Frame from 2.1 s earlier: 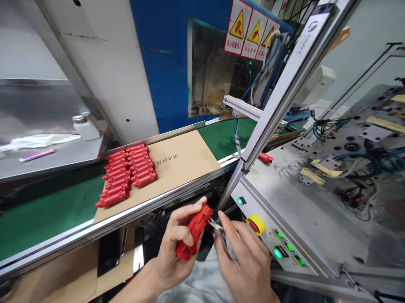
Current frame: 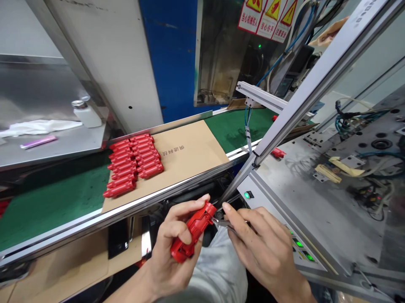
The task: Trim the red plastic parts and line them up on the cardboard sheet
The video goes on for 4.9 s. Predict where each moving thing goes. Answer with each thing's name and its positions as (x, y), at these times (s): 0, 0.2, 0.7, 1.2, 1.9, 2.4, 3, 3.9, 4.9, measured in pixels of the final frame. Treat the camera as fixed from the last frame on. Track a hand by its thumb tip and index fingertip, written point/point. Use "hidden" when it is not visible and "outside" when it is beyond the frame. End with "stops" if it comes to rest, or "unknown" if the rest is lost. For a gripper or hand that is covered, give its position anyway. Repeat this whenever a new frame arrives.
small metal cutting pliers: (227, 225) (226, 224) (225, 225) (223, 223) (222, 226) (220, 225) (221, 221) (221, 225) (226, 216)
left hand: (198, 228)/(191, 244) (196, 232)/(192, 246) (193, 231)/(190, 243) (192, 228)/(187, 237) (192, 230)/(186, 240) (196, 227)/(190, 248) (197, 222)/(188, 240) (198, 227)/(187, 242) (200, 234)/(188, 255)
right hand: (234, 222)/(225, 206) (234, 222)/(224, 205) (226, 223)/(219, 205) (220, 222)/(216, 205) (222, 222)/(217, 202) (221, 222)/(215, 203) (217, 219)/(214, 201) (215, 225)/(212, 208) (204, 223)/(199, 214)

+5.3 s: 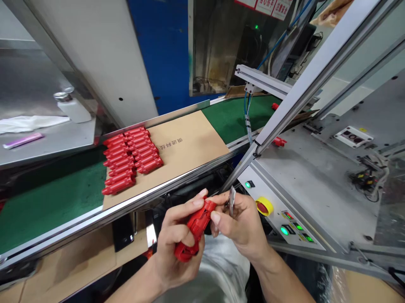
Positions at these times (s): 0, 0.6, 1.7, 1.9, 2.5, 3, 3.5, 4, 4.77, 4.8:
red plastic part: (196, 228) (196, 227) (195, 230) (195, 230) (194, 225) (196, 222) (197, 225) (199, 227) (191, 218) (195, 218)
small metal cutting pliers: (232, 204) (235, 204) (226, 222) (227, 222) (226, 218) (233, 217) (228, 216) (228, 219) (237, 220) (241, 222)
right hand: (209, 213)/(204, 207) (212, 215)/(207, 202) (226, 220)/(218, 199) (226, 219)/(219, 198) (221, 216)/(213, 198) (231, 213)/(225, 192) (227, 214)/(223, 192) (225, 216)/(221, 194) (229, 224)/(224, 208) (230, 224)/(225, 211)

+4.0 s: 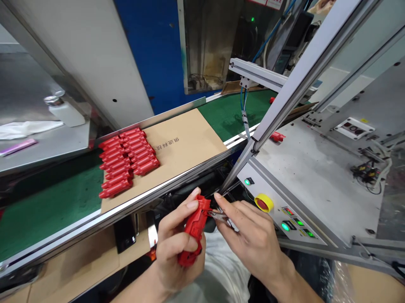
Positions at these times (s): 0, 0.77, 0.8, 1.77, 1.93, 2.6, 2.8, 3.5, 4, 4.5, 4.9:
red plastic part: (194, 229) (186, 220) (190, 219) (208, 231) (210, 227) (216, 230) (216, 231) (216, 234) (215, 233) (220, 238) (219, 232)
small metal cutting pliers: (223, 219) (235, 219) (239, 221) (233, 227) (240, 223) (237, 226) (237, 226) (236, 226) (251, 223) (244, 225) (240, 233)
left hand: (201, 224)/(197, 249) (199, 218)/(199, 210) (201, 219)/(201, 211) (213, 227)/(220, 198) (215, 225)/(221, 199) (219, 230)/(230, 209) (218, 232)/(230, 213) (218, 237)/(227, 228) (217, 237)/(231, 214) (225, 233)/(233, 215) (210, 231)/(224, 203)
right hand: (221, 216)/(216, 194) (226, 224)/(221, 208) (227, 224)/(222, 210) (216, 223)/(211, 230) (224, 224)/(213, 215) (237, 220)/(226, 199) (236, 220)/(226, 201) (234, 222)/(225, 205) (245, 218)/(236, 202) (230, 230)/(223, 231) (235, 228)/(223, 224)

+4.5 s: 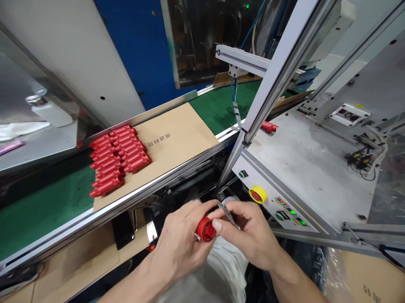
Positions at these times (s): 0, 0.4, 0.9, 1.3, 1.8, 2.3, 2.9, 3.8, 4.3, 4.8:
red plastic part: (206, 230) (207, 224) (204, 219) (210, 222) (210, 221) (210, 221) (210, 222) (210, 224) (209, 225) (171, 201)
small metal cutting pliers: (228, 215) (225, 224) (245, 211) (230, 212) (226, 212) (224, 211) (223, 210) (224, 210) (236, 205) (219, 226)
left hand: (212, 225)/(220, 207) (198, 224)/(211, 196) (204, 221)/(213, 200) (209, 228)/(219, 202) (206, 227)/(218, 200) (207, 227)/(220, 200) (204, 229)/(219, 201) (204, 231)/(222, 202) (205, 231)/(218, 204) (169, 192)/(187, 186)
right hand: (213, 221)/(207, 223) (220, 219)/(207, 216) (241, 208)/(229, 198) (235, 207)/(227, 196) (232, 208)/(225, 195) (234, 210)/(227, 193) (237, 211)/(229, 193) (229, 209)/(227, 207) (229, 204)/(230, 204) (211, 214)/(206, 225)

